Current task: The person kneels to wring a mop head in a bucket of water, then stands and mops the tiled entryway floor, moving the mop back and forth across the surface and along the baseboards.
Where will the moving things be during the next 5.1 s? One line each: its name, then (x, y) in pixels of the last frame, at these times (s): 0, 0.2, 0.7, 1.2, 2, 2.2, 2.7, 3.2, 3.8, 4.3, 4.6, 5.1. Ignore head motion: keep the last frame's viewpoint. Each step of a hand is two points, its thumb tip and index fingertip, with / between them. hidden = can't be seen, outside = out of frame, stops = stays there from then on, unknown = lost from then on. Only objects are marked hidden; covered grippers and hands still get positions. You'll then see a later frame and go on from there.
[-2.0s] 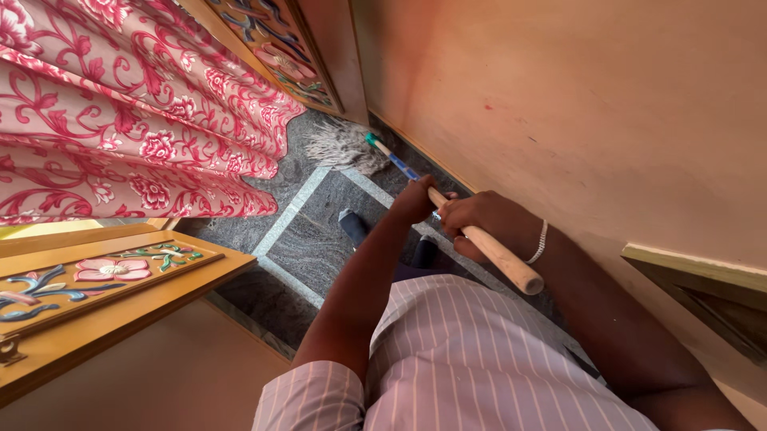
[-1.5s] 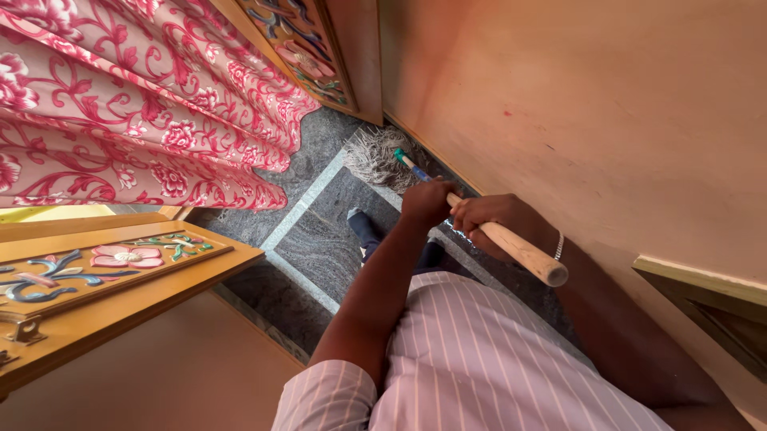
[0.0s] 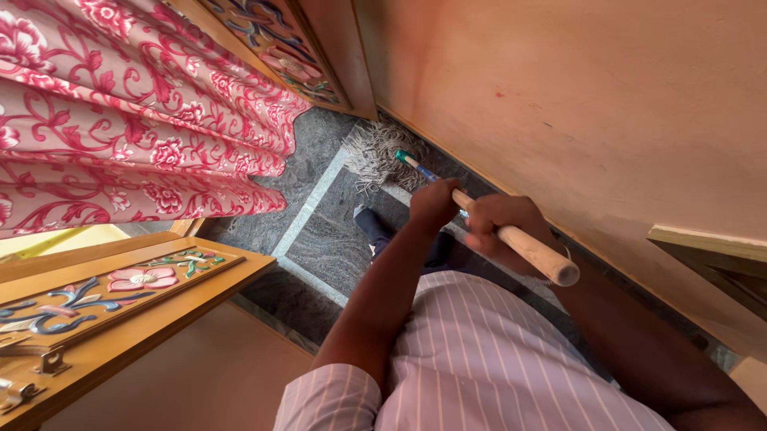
string mop with wooden handle: (459, 198) (446, 194) (376, 172) (330, 157) (381, 179) (398, 180) (339, 149) (409, 157) (469, 213) (435, 233) (446, 247) (533, 300)
left hand: (464, 193)/(462, 189) (450, 194)/(450, 187) (389, 171)/(390, 169) (352, 152)/(352, 149) (400, 176)/(398, 172) (409, 178)/(409, 173) (355, 138)/(348, 129) (431, 160)/(428, 152) (466, 197)/(454, 186) (442, 226)/(428, 212) (457, 238)/(447, 229) (541, 318)/(546, 306)
right hand: (467, 241)/(494, 240) (489, 287)/(492, 254) (361, 274)/(393, 244) (307, 259)/(334, 233) (369, 259)/(393, 248) (393, 260)/(416, 250) (365, 218)/(372, 216) (415, 189)/(434, 189) (462, 237)/(480, 246) (445, 276)/(455, 273) (455, 274)/(463, 281) (520, 324)/(527, 333)

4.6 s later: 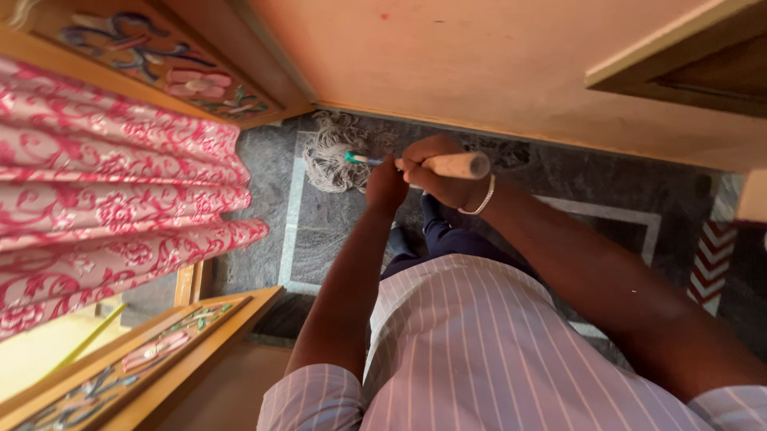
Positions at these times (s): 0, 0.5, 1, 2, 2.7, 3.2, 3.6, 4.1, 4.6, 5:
string mop with wooden handle: (400, 164) (502, 175) (480, 160) (662, 267) (624, 239) (727, 220) outside outside outside outside
left hand: (412, 158)/(400, 155) (523, 192)/(524, 181) (479, 170)/(480, 154) (671, 268)/(669, 255) (608, 233)/(604, 219) (700, 211)/(692, 200) outside outside outside outside
right hand: (410, 175)/(422, 179) (493, 192)/(504, 198) (524, 151)/(517, 161) (673, 281)/(679, 278) (667, 258)/(659, 257) outside outside outside outside outside

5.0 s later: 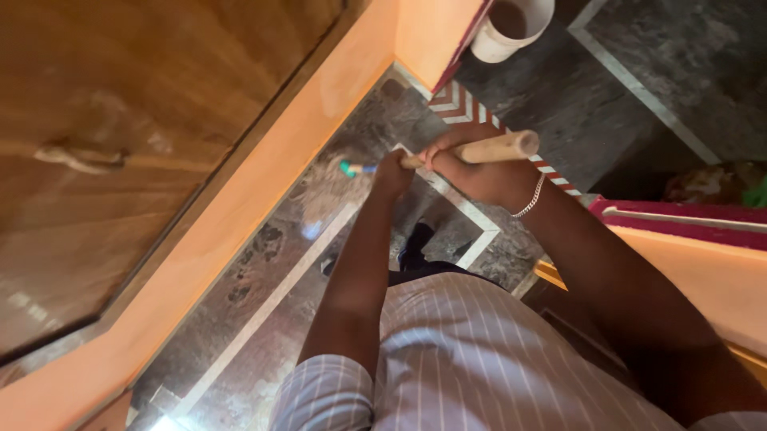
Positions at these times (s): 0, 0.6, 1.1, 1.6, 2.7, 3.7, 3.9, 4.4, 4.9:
string mop with wooden handle: (409, 163) (445, 149) (430, 164) (479, 50) (441, 91) (431, 177) (407, 202) (338, 291) (275, 388)
left hand: (422, 154)/(415, 156) (458, 150)/(449, 142) (430, 150)/(419, 160) (490, 38)/(478, 50) (442, 87)/(435, 87) (438, 170)/(416, 159) (411, 197)/(386, 183) (341, 274)/(325, 276) (287, 356)/(271, 355)
right hand: (431, 163)/(431, 163) (465, 162)/(466, 155) (471, 161)/(473, 162) (501, 69)/(511, 55) (476, 73)/(473, 79) (453, 159)/(448, 166) (419, 191)/(417, 197) (352, 299)/(347, 299) (288, 417)/(283, 411)

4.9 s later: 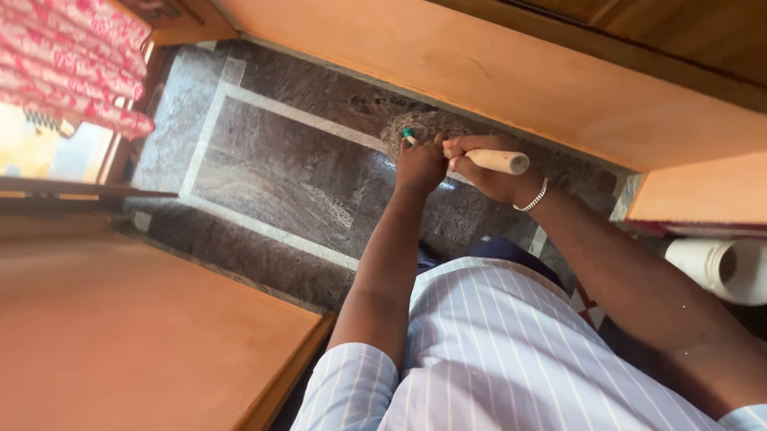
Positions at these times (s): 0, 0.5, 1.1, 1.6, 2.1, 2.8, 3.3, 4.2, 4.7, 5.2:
string mop with wooden handle: (443, 147) (351, 135) (289, 72) (227, 51) (129, 27) outside outside outside outside outside
left hand: (450, 151)/(447, 136) (363, 136)/(357, 129) (300, 76)/(292, 71) (246, 55)/(232, 53) (150, 33)/(145, 29) outside outside outside outside (1, 28)/(15, 34)
right hand: (458, 163)/(454, 158) (354, 151)/(353, 149) (291, 87)/(292, 83) (237, 66)/(236, 62) (128, 40)/(127, 35) outside outside outside outside outside

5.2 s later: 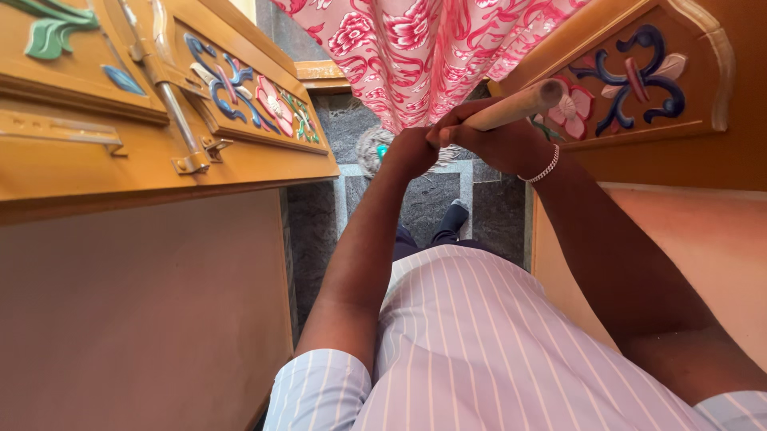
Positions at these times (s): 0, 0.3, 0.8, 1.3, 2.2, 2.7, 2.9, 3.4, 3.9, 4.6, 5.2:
string mop with wooden handle: (436, 136) (419, 152) (499, 158) (528, 187) (359, 269) (370, 267) (372, 268) (369, 276) (366, 251) (351, 114) (339, 96)
left hand: (439, 140)/(438, 140) (424, 148)/(423, 147) (498, 160)/(499, 155) (536, 201)/(546, 189) (368, 246)/(375, 240) (378, 248)/(383, 241) (378, 247)/(384, 241) (381, 247)/(379, 247) (376, 226)/(374, 227) (380, 114)/(383, 112) (354, 98)/(361, 96)
right hand: (440, 138)/(435, 138) (439, 162)/(437, 157) (522, 150)/(531, 164) (516, 210)/(542, 218) (351, 321)/(378, 317) (373, 320)/(397, 319) (376, 321)/(396, 319) (370, 342)/(382, 336) (375, 308)/(385, 302) (324, 131)/(334, 129) (344, 95)/(365, 99)

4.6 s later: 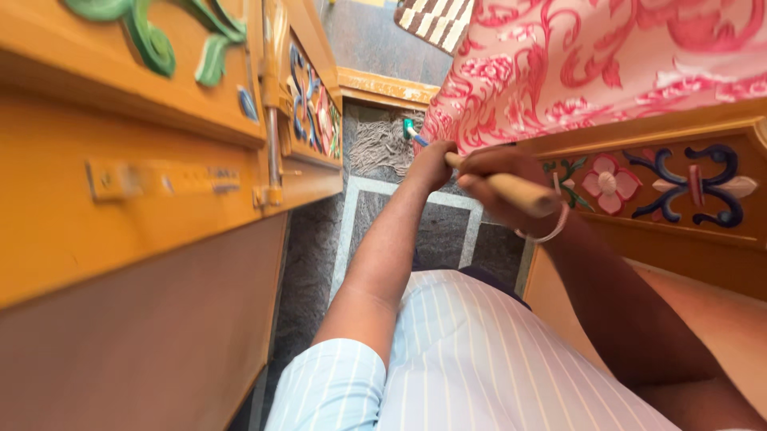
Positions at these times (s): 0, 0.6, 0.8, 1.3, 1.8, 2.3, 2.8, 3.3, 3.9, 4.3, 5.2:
string mop with wooden handle: (452, 159) (436, 137) (455, 151) (537, 179) (486, 196) (476, 178) (512, 199) (439, 263) (291, 353) (270, 333) (290, 306)
left hand: (457, 158)/(460, 155) (430, 134)/(436, 133) (443, 146)/(450, 144) (521, 173)/(529, 165) (470, 182)/(475, 176) (464, 172)/(464, 155) (502, 185)/(492, 182) (426, 246)/(423, 247) (313, 309)/(313, 297) (294, 283)/(290, 272) (308, 278)/(307, 272)
right hand: (463, 183)/(470, 183) (478, 151)/(495, 157) (505, 174)/(511, 177) (581, 198)/(586, 199) (526, 232)/(530, 223) (545, 199)/(537, 194) (587, 225)/(580, 220) (492, 287)/(483, 285) outside/(274, 426) (239, 401)/(244, 394) (280, 346)/(273, 343)

